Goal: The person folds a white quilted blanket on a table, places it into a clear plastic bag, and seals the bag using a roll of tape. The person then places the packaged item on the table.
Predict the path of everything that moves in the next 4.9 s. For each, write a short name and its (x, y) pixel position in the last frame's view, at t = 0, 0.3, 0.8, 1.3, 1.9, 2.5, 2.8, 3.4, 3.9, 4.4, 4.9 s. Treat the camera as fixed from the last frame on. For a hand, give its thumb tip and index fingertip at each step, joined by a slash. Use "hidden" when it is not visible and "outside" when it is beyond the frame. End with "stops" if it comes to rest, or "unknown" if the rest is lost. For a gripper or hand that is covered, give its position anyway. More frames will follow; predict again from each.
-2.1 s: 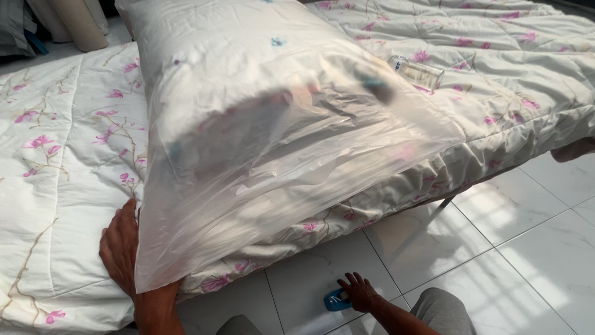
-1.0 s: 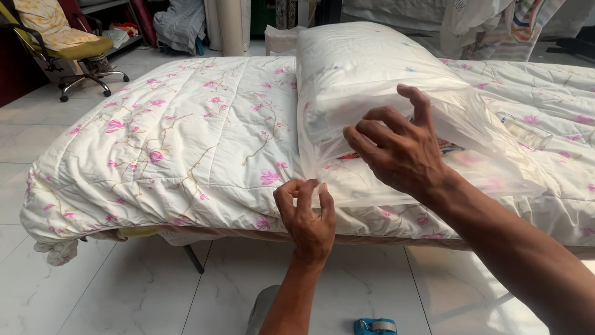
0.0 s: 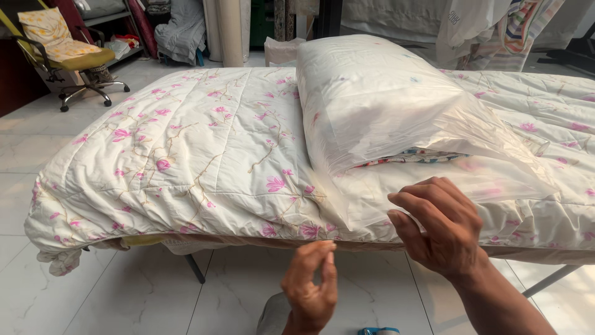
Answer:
translucent plastic bag with folded blanket: (395, 130) (396, 124) (393, 120) (394, 124) (402, 124) (419, 127) (414, 124) (382, 119) (374, 119) stops
left hand: (326, 249)/(326, 241) (351, 193)/(311, 170) (349, 164)/(343, 165) (335, 206)/(316, 200) (327, 221)/(322, 240) (327, 203)/(325, 206) (316, 213)/(323, 194) (337, 209)/(337, 196) (334, 211)/(334, 200) (330, 209)/(328, 203) (329, 212)/(326, 209)
right hand: (378, 203)/(384, 194) (341, 215)/(348, 205) (332, 216)/(338, 214) (341, 230)/(350, 215) (348, 227)/(346, 221) (337, 224)/(333, 213) (339, 218)/(339, 209) (348, 219)/(351, 210) (339, 220)/(337, 214) (335, 208)/(355, 194) (349, 194)/(363, 185)

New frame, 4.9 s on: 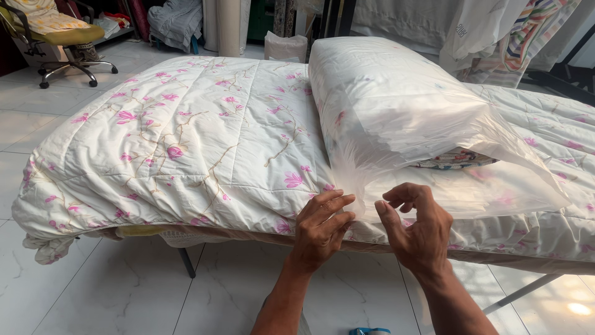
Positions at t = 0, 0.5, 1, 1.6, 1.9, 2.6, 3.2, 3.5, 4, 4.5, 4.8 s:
left hand: (354, 218)/(352, 215) (362, 211)/(359, 210) (374, 202)/(369, 198) (374, 197)/(371, 193) (375, 198)/(370, 193) (371, 196)/(370, 193) (371, 198)/(369, 197) (369, 198)/(369, 193) (377, 189)/(376, 183) (381, 200)/(381, 196) (381, 192)/(382, 190)
right hand: (379, 201)/(394, 193) (378, 174)/(382, 176) (380, 175)/(413, 155) (389, 171)/(406, 157) (391, 169)/(406, 156) (377, 190)/(382, 185) (398, 178)/(403, 176) (385, 171)/(393, 168) (395, 182)/(389, 170) (384, 193)/(388, 186) (421, 191)/(426, 182)

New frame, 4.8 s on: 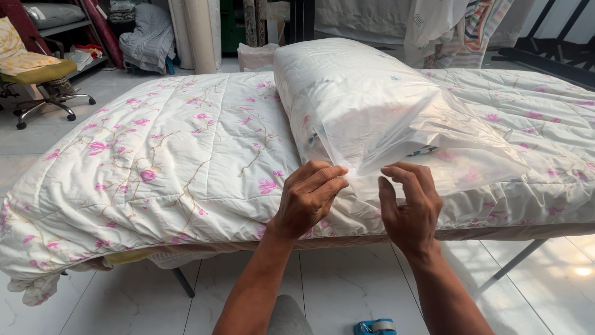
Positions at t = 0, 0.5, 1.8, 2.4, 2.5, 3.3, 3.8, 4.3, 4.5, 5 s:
translucent plastic bag with folded blanket: (372, 121) (377, 117) (381, 116) (384, 118) (384, 117) (385, 118) (387, 124) (376, 122) (390, 125) (376, 135)
left hand: (344, 183)/(345, 181) (347, 181)/(349, 177) (345, 186)/(349, 183) (349, 183)/(348, 181) (347, 181)/(346, 179) (347, 186)/(348, 187) (301, 176)/(300, 179) (293, 173)/(287, 178) (284, 177)/(277, 182) (284, 179)/(277, 185)
right hand: (381, 177)/(384, 168) (354, 177)/(360, 167) (377, 178)/(382, 182) (370, 179)/(372, 176) (369, 183)/(372, 181) (383, 188)/(388, 188) (502, 195)/(545, 179) (459, 182)/(458, 184) (520, 184)/(530, 183) (591, 199)/outside

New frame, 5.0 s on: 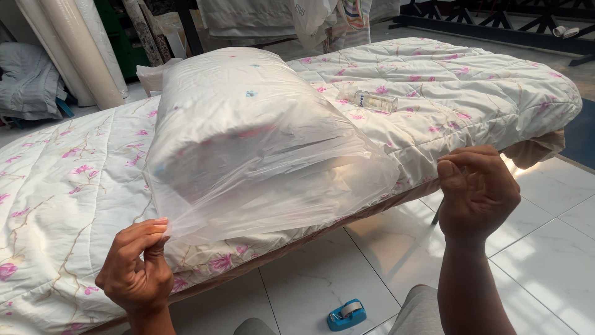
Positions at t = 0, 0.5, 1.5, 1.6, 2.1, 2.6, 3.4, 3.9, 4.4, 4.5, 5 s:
translucent plastic bag with folded blanket: (256, 147) (258, 150) (250, 150) (258, 149) (255, 148) (254, 149) (257, 149) (257, 148) (262, 148) (263, 148) (268, 148)
left hand: (165, 226)/(157, 236) (325, 267)/(310, 249) (366, 228)/(368, 216) (344, 217)/(350, 201) (375, 201)/(343, 192) (334, 175)/(335, 190) (356, 214)/(358, 206) (351, 204)/(334, 201) (378, 162)/(353, 139) (371, 153)/(355, 139) (367, 159)/(359, 155)
right hand: (441, 161)/(447, 160) (389, 186)/(396, 180) (366, 194)/(363, 188) (399, 186)/(393, 180) (358, 211)/(366, 195) (358, 210)/(359, 202) (350, 208)/(356, 200) (353, 208)/(358, 203) stops

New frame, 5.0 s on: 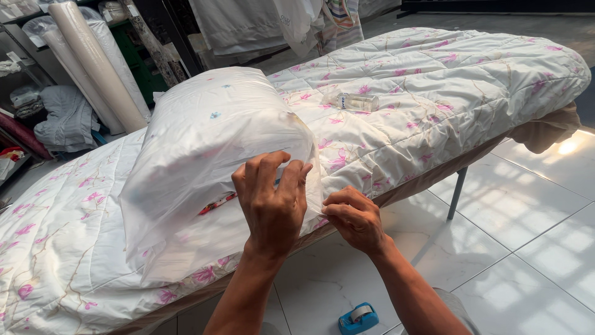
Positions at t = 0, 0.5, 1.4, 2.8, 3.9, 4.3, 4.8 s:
left hand: (311, 168)/(300, 166) (318, 174)/(314, 172) (326, 165)/(320, 153) (314, 176)/(306, 178) (313, 180)/(309, 175) (309, 189)/(307, 181) (288, 196)/(299, 178)
right hand: (321, 215)/(324, 210) (322, 214)/(326, 210) (325, 214)/(327, 212) (318, 205)/(320, 203) (317, 202)/(318, 200) (312, 190)/(312, 188) (307, 191)/(307, 187)

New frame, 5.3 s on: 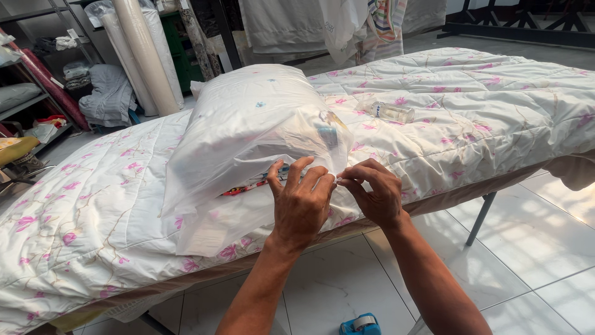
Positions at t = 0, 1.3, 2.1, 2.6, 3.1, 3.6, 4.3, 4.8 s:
left hand: (335, 183)/(332, 179) (314, 192)/(314, 196) (328, 186)/(325, 183) (314, 188)/(320, 181) (316, 194)/(320, 185) (217, 243)/(210, 237) (186, 238)/(190, 224) (186, 222)/(184, 211)
right hand: (337, 181)/(346, 171) (343, 174)/(345, 169) (341, 180)/(349, 171) (343, 177)/(346, 176) (346, 177)/(349, 179) (353, 177)/(354, 180) (357, 172)/(357, 179) (356, 171)/(356, 176)

